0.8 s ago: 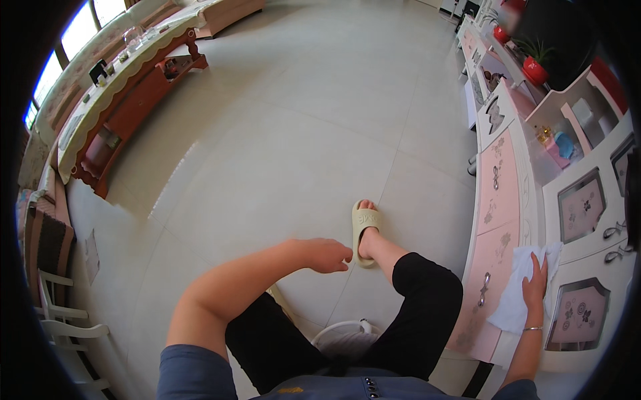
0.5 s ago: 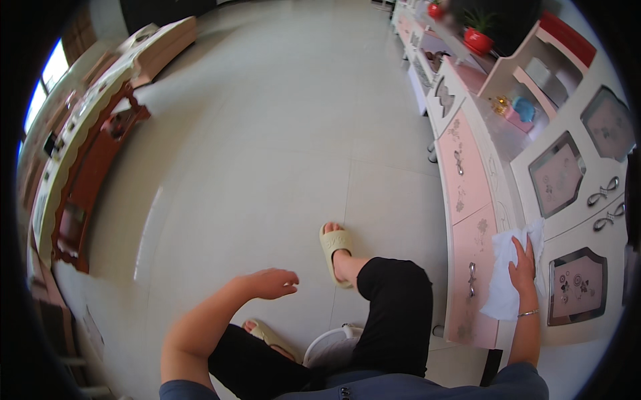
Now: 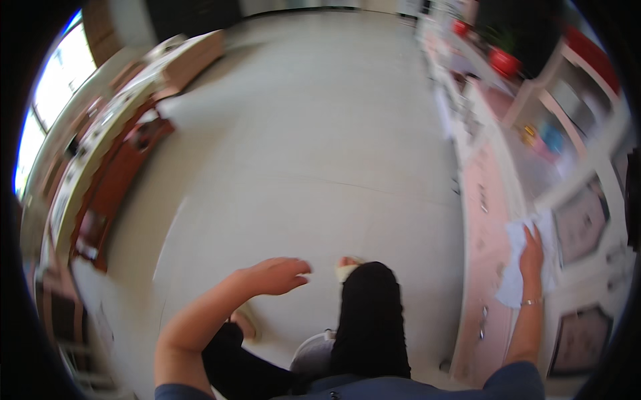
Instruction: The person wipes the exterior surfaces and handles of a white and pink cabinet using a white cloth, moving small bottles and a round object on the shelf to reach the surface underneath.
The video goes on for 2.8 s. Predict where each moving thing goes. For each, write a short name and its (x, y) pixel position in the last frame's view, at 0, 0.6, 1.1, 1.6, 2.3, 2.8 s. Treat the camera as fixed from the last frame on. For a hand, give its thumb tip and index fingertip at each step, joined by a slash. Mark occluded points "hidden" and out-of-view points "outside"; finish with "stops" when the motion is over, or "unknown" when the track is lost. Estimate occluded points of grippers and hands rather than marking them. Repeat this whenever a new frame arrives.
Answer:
white cloth: (519, 260) (318, 245) (273, 228) (247, 211) (215, 197) (185, 178)
left hand: (306, 282)/(308, 274) (210, 278)/(213, 272) (204, 288)/(216, 295) (195, 282)/(207, 290) (147, 242)/(157, 247) (157, 233)/(169, 237)
right hand: (528, 246)/(524, 227) (331, 226)/(316, 232) (291, 213)/(281, 221) (260, 195)/(248, 200) (221, 186)/(216, 191) (194, 162)/(187, 168)

